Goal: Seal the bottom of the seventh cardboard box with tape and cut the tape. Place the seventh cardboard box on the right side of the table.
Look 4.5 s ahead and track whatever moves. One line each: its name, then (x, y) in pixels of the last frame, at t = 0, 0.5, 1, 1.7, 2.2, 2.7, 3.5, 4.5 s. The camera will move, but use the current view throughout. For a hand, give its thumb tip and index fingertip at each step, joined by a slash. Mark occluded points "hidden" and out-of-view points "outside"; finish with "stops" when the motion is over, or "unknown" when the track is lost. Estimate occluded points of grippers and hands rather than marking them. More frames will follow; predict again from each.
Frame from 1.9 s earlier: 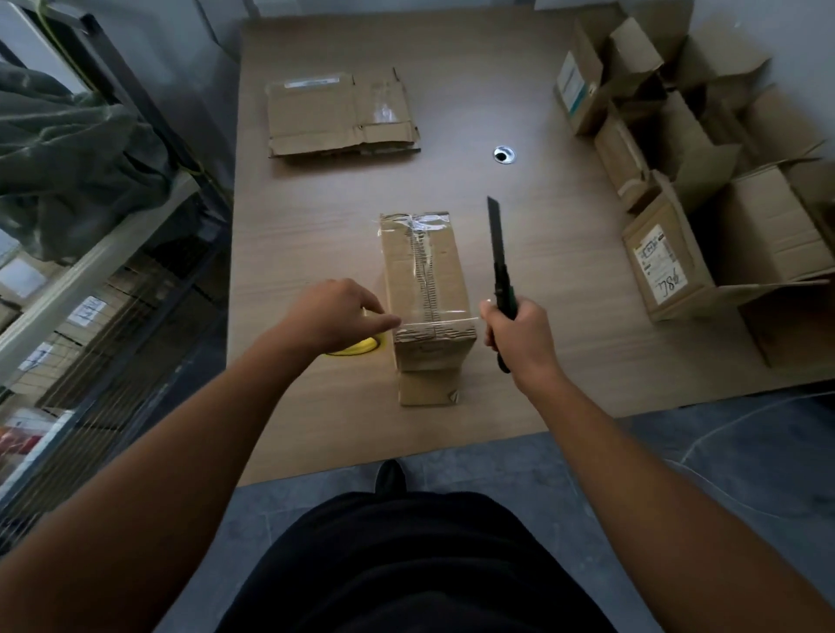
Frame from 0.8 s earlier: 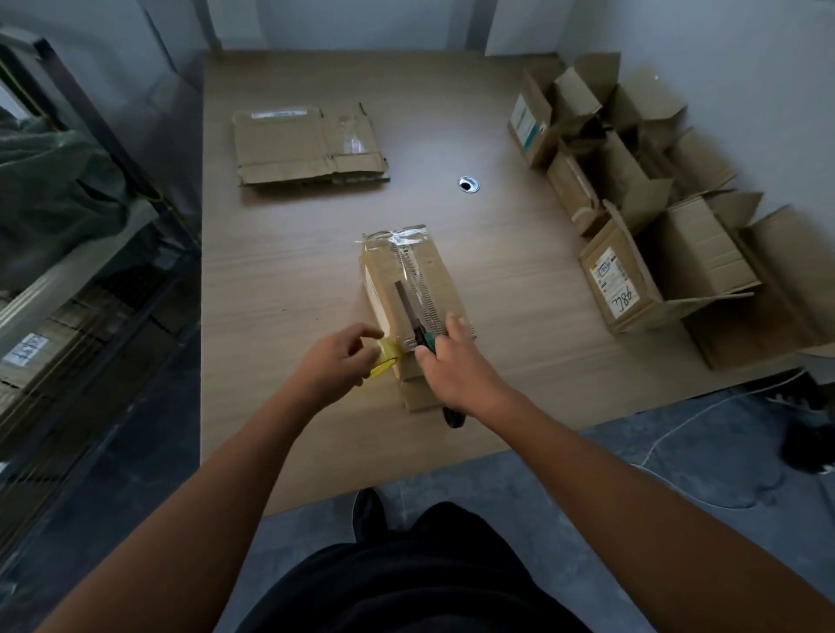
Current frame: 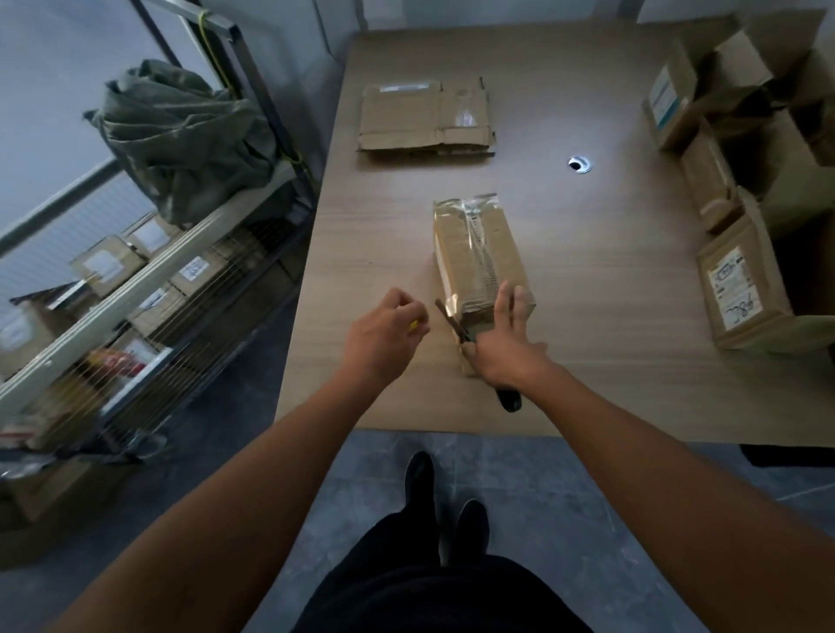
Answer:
yellow roll of clear tape: (410, 326) (268, 393) (294, 394) stops
green-handled utility knife: (468, 346) (420, 362) (369, 359) stops
left hand: (427, 324)/(421, 321) (317, 390)/(313, 387) (326, 406)/(328, 388) (401, 277)/(392, 247) (472, 199)/(471, 195) (443, 202)/(455, 201) (452, 279)/(437, 256) (471, 205)/(463, 205)
right hand: (465, 345)/(484, 341) (417, 373)/(434, 380) (372, 382)/(390, 362) (474, 286)/(496, 261) (487, 198)/(490, 179) (489, 204)/(476, 202) (497, 283)/(517, 258) (492, 280)/(540, 262)

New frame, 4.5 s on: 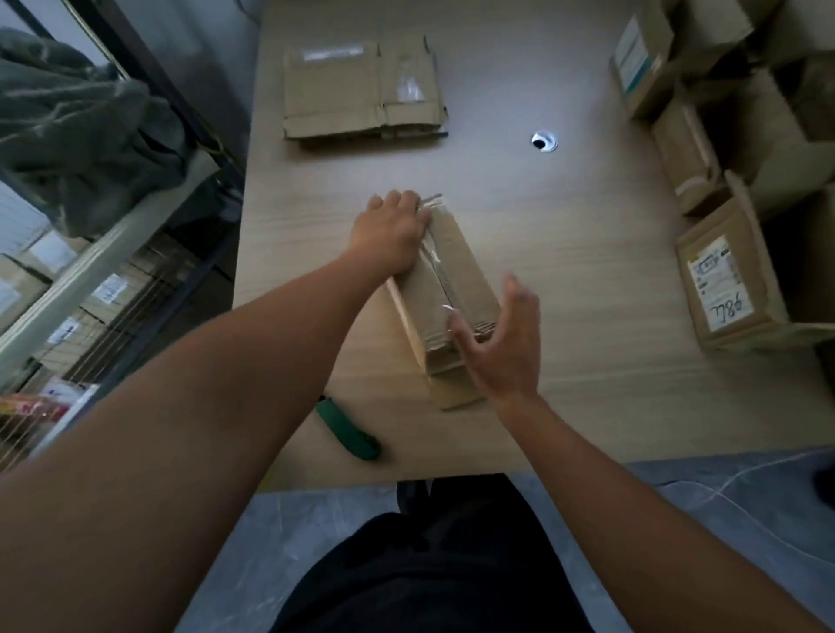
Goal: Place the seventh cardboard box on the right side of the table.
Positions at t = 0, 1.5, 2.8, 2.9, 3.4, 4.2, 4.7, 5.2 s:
narrow brown cardboard box with clear tape: (441, 294) (426, 320) (471, 303) (477, 306) (478, 304) (471, 311) (552, 380) outside
left hand: (424, 210)/(415, 208) (397, 280)/(339, 311) (427, 293)/(389, 258) (437, 295)/(397, 260) (448, 295)/(404, 263) (456, 231)/(439, 233) (491, 323)/(476, 297) (719, 394)/(672, 379)
right hand: (455, 308)/(511, 278) (489, 339)/(494, 301) (542, 287)/(505, 244) (518, 297)/(508, 250) (513, 318)/(507, 260) (493, 364)/(509, 302) (671, 422)/(735, 384) outside

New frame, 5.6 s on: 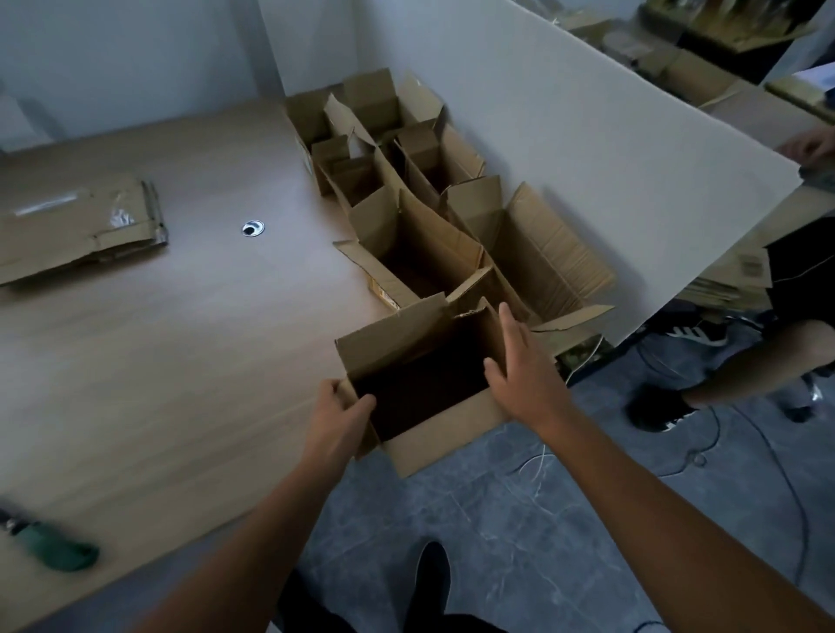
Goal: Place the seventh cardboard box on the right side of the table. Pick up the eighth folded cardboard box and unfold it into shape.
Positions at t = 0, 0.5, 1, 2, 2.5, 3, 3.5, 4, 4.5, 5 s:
narrow brown cardboard box with clear tape: (425, 381) (455, 413) (432, 353) (444, 357) stops
brown cardboard box with white barcode strips: (76, 226) (76, 226) (76, 226) (76, 226) (69, 228) (97, 241) (83, 260) (144, 358) (147, 368) (153, 370)
left hand: (369, 396)/(354, 392) (404, 432)/(390, 424) (373, 367)/(354, 366) (185, 294)/(156, 275) (8, 253)/outside outside outside outside outside (47, 440)/(18, 363)
right hand: (488, 357)/(508, 298) (515, 373)/(533, 319) (494, 357)/(512, 305) (204, 280)/(217, 234) (86, 233)/(113, 209) (108, 198)/(136, 187) (110, 209)/(130, 223) (153, 267)/(187, 289) (170, 299)/(157, 277) (169, 305)/(172, 293)

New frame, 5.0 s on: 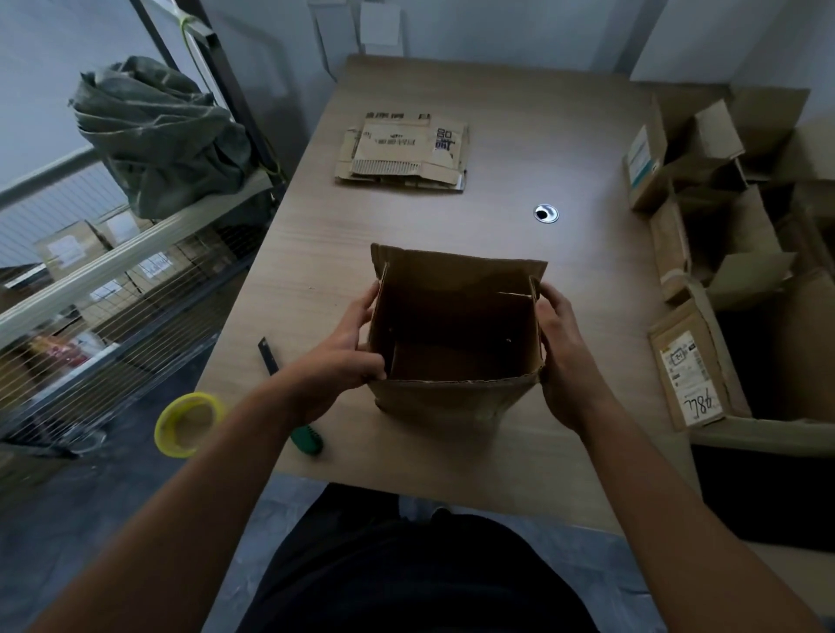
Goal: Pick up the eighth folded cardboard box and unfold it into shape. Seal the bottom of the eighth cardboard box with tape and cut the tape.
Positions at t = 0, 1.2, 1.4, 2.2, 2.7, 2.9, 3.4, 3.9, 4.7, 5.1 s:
brown cardboard box with white barcode strips: (455, 333) (451, 354) (453, 361) (449, 399) (446, 373) (425, 368) stops
yellow roll of clear tape: (190, 424) (190, 424) (190, 424) (190, 424) (190, 424) (190, 424) (192, 421) (306, 337) (345, 341) (357, 340)
left hand: (393, 373)/(387, 281) (400, 334)/(399, 314) (406, 338)/(382, 323) (398, 381)/(395, 378) (392, 353)/(378, 337) (304, 376)/(308, 365) (199, 463)/(197, 446) (317, 375)/(329, 336) (371, 380)/(349, 366) (380, 380)/(359, 363)
right hand: (536, 297)/(529, 278) (508, 329)/(519, 305) (515, 341)/(504, 341) (507, 390)/(498, 378) (418, 378)/(436, 333) (382, 374)/(408, 331) (371, 369)/(396, 331) (349, 374)/(362, 317) (489, 340)/(487, 349) (487, 345)/(496, 354)

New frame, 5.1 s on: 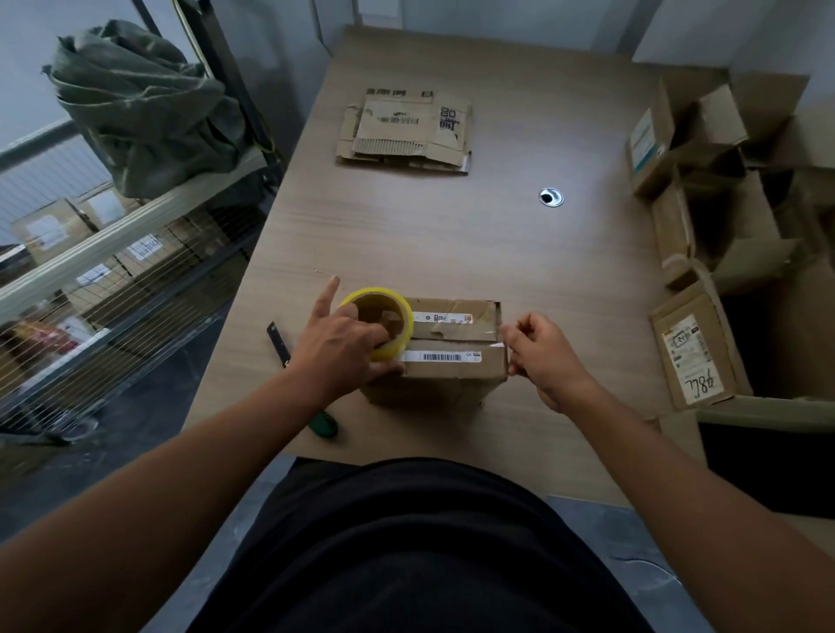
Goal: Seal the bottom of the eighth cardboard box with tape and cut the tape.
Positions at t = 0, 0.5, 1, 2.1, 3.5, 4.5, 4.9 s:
brown cardboard box with white barcode strips: (437, 347) (437, 345) (437, 346) (410, 326) (410, 334) (403, 315) (398, 309)
yellow roll of clear tape: (376, 324) (379, 327) (387, 326) (317, 328) (317, 330) (284, 296) (259, 361)
green-handled utility knife: (299, 381) (299, 381) (299, 381) (299, 381) (346, 345) (367, 332) (378, 342)
left hand: (400, 364)/(377, 346) (398, 357)/(373, 348) (407, 350)/(373, 343) (353, 321)/(363, 272) (320, 331)/(335, 319) (307, 284)/(333, 301) (288, 334)/(295, 355)
right hand: (504, 329)/(513, 337) (501, 322)/(491, 335) (433, 337)/(444, 299) (414, 326)/(436, 287) (340, 347)/(365, 361) (335, 336)/(366, 358) (339, 363)/(389, 351)

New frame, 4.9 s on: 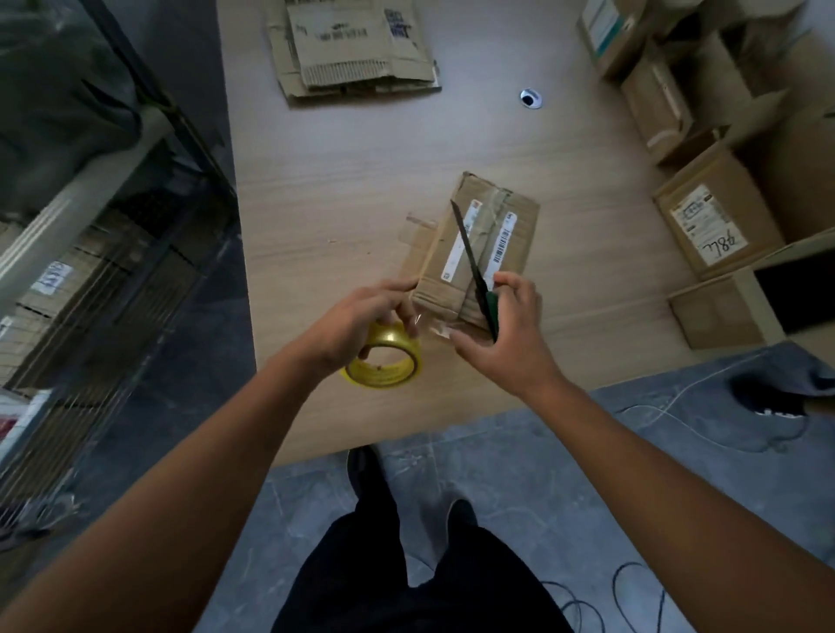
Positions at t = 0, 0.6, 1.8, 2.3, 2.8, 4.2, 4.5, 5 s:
brown cardboard box with white barcode strips: (475, 255) (445, 255) (439, 264) (439, 264) (439, 264) (426, 274) (466, 276) (466, 276)
yellow roll of clear tape: (381, 355) (433, 415) (453, 342) (333, 205) (351, 234) (348, 227) (419, 272) (545, 413)
green-handled utility knife: (485, 294) (480, 295) (521, 253) (572, 125) (480, 181) (406, 217) (501, 202) (629, 355)
left hand: (395, 316)/(410, 336) (436, 367)/(451, 380) (467, 329)/(471, 274) (377, 178)/(363, 166) (382, 203)/(373, 212) (369, 197)/(367, 196) (441, 222)/(454, 227) (561, 375)/(571, 365)
right hand: (449, 329)/(484, 300) (459, 340)/(476, 294) (487, 289)/(495, 293) (536, 159)/(547, 155) (458, 195)/(463, 206) (400, 210)/(412, 222) (478, 214)/(473, 225) (573, 366)/(591, 377)

